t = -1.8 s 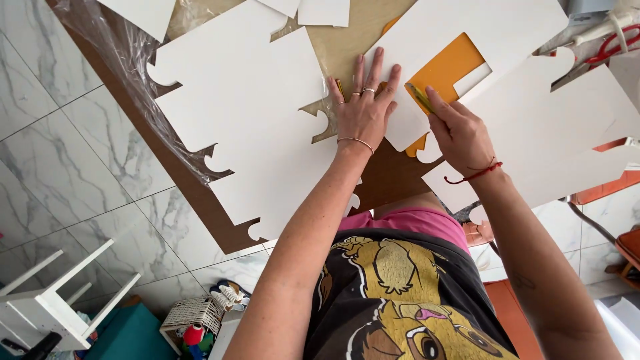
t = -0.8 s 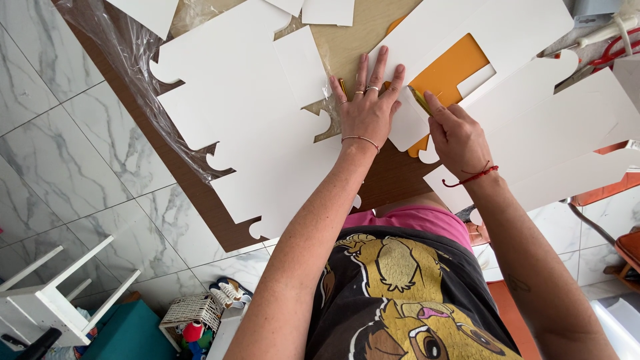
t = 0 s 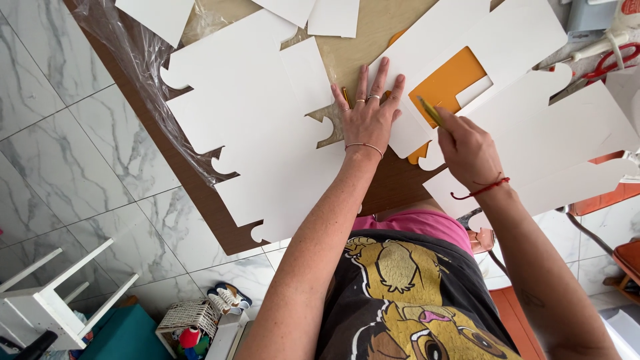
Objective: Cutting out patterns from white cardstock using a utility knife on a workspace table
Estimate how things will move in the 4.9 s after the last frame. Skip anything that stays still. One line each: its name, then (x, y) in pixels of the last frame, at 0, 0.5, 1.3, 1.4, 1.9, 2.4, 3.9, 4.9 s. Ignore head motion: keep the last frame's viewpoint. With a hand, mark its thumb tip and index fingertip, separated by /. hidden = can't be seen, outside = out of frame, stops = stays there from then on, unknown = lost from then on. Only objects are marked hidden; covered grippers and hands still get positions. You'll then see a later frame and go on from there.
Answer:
yellow utility knife: (431, 112) (440, 75) (424, 90) (428, 87) (428, 91) (596, 50) hidden (408, 126)
white cardstock box template with window: (514, 108) (514, 108) (514, 106) (514, 108) (514, 110) (541, 105) hidden hidden
white cardstock box template with hooked tabs: (260, 127) (260, 127) (260, 127) (260, 127) (260, 127) (260, 127) (269, 137) (282, 152)
left hand: (396, 111)/(403, 76) (395, 111)/(390, 71) (393, 94)/(381, 95) (390, 96)/(378, 98) (391, 97)/(379, 100) (416, 121)/(408, 115) (249, 197)/(213, 196) (241, 244)/(231, 239)
right hand: (447, 129)/(434, 111) (425, 93)/(435, 93) (422, 102)/(435, 98) (426, 101)/(440, 95) (421, 107)/(433, 102) (545, 60)/(594, 54) unknown

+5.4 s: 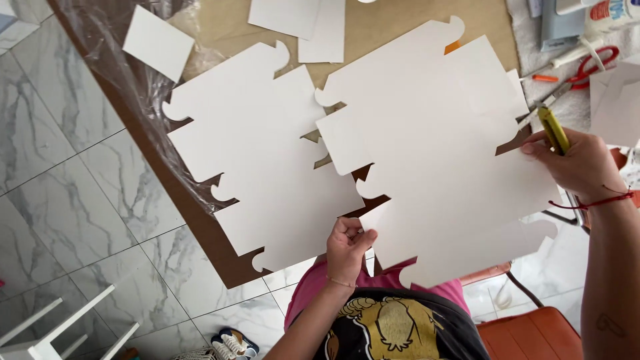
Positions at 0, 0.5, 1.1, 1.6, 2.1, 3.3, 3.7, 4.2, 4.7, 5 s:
yellow utility knife: (553, 129) (553, 85) (538, 81) (534, 81) hidden (477, 85) (473, 86) stops
white cardstock box template with hooked tabs: (435, 155) (353, 187) (382, 185) (383, 165) (444, 136) (440, 128) stops
small white cardstock rectangle: (517, 92) (500, 103) (493, 104) (493, 107) (590, 81) (420, 93) stops
left hand: (374, 233)/(361, 227) (278, 224)/(278, 211) (308, 222)/(306, 204) (336, 223)/(329, 199) (396, 207)/(392, 192) (404, 137)/(418, 122) (414, 154)/(420, 127) (405, 158)/(416, 136) (406, 176)/(421, 161) (403, 163)/(418, 144)
right hand: (525, 149)/(525, 150) (518, 110)/(553, 81) (501, 106)/(535, 90) (493, 108)/(531, 98) (621, 98)/(630, 86) (448, 93)/(456, 94) stops

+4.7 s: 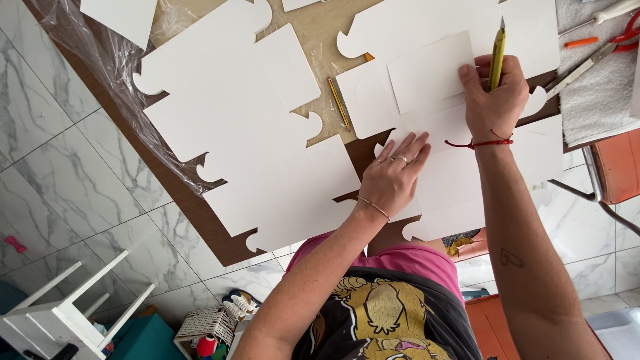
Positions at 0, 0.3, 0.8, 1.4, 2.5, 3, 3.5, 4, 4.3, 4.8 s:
yellow utility knife: (497, 56) (497, 58) (501, 56) (500, 54) (498, 54) (497, 56) (503, 53) (520, 56) (506, 54) (494, 57)
left hand: (410, 163)/(428, 147) (407, 148)/(425, 128) (411, 144)/(430, 121) (411, 156)/(428, 141) (411, 101)/(435, 87) (413, 100)/(433, 89) (433, 91)/(446, 72) (455, 81)/(459, 57) (439, 96)/(458, 69) (432, 98)/(453, 71)
right hand: (466, 66)/(478, 67) (466, 66)/(478, 67) (467, 65)/(476, 68) (466, 65)/(476, 67) (467, 66)/(477, 66) (467, 67)/(478, 67) (465, 68)/(482, 62) (503, 72)/(508, 61) (480, 72)/(494, 59) (468, 77)/(488, 64)

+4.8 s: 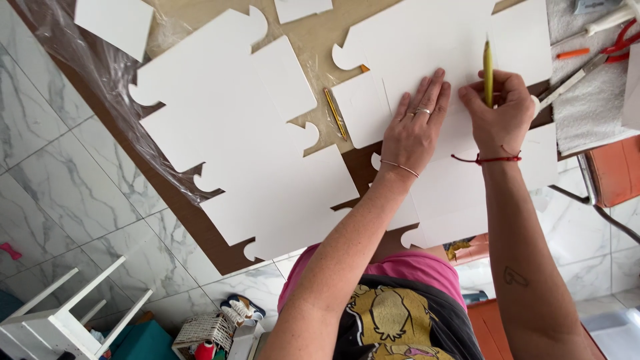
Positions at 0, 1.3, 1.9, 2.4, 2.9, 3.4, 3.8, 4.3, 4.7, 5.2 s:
yellow utility knife: (488, 72) (485, 94) (495, 73) (492, 74) (496, 72) stops
small white cardstock rectangle: (425, 85) outside stops
small white cardstock rectangle: hidden (337, 74) (427, 87) stops
left hand: (428, 112)/(448, 86) (314, 93)/(303, 90) (358, 134)/(373, 121) (387, 126)/(401, 113) (372, 126)/(395, 106) (376, 126)/(400, 112) (379, 125)/(400, 112) (386, 123)/(401, 114) (389, 123)/(401, 113) (392, 121)/(402, 114)
right hand: (463, 91)/(482, 79) (463, 89)/(459, 80) (460, 88)/(471, 83) stops

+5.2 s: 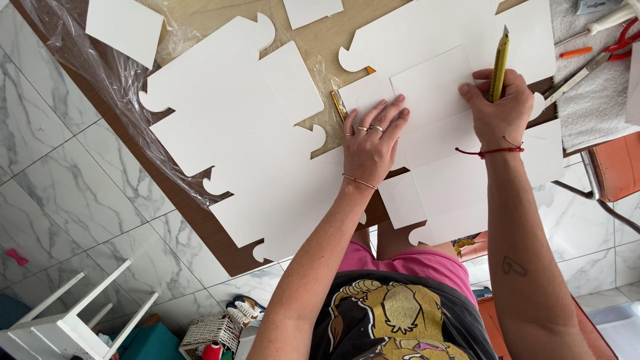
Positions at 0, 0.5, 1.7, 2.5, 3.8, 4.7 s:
yellow utility knife: (499, 66) (498, 66) (482, 73) (482, 71) (484, 98) (491, 126)
left hand: (397, 119)/(407, 112) (411, 111)/(408, 117) (451, 89)/(460, 75) (449, 84)/(457, 78) stops
right hand: (465, 87)/(476, 79) (465, 87)/(476, 78) (484, 92)/(490, 60) (487, 91)/(486, 61) (489, 120)/(487, 91) (497, 146)/(492, 118)

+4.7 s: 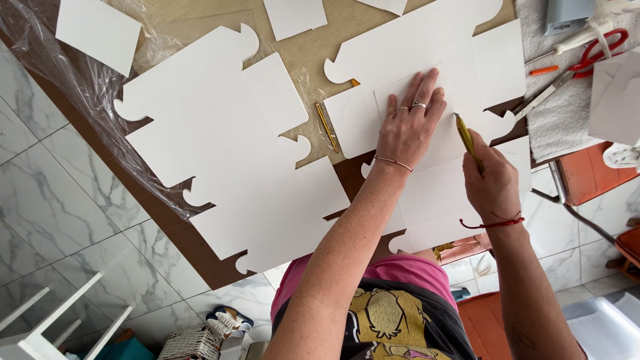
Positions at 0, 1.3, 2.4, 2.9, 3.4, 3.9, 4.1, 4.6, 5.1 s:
yellow utility knife: (467, 139) (391, 82) (397, 77) (418, 67) (444, 53) (459, 46) (459, 46) (536, 97) (470, 156)
left hand: (427, 99)/(435, 94) (411, 111)/(423, 88) (409, 114)/(423, 87) (408, 114)/(422, 89) (408, 115)/(423, 89) (409, 115)/(423, 89) (411, 115)/(426, 88) (409, 103)/(429, 86) (388, 120)/(436, 99)
right hand: (473, 158)/(468, 132) (406, 79)/(386, 77) (416, 71)/(394, 69) (439, 58)/(414, 58) (470, 45)/(441, 44) (488, 35)/(455, 35) (487, 37)/(459, 36) (533, 112)/(528, 129) (450, 173)/(486, 151)

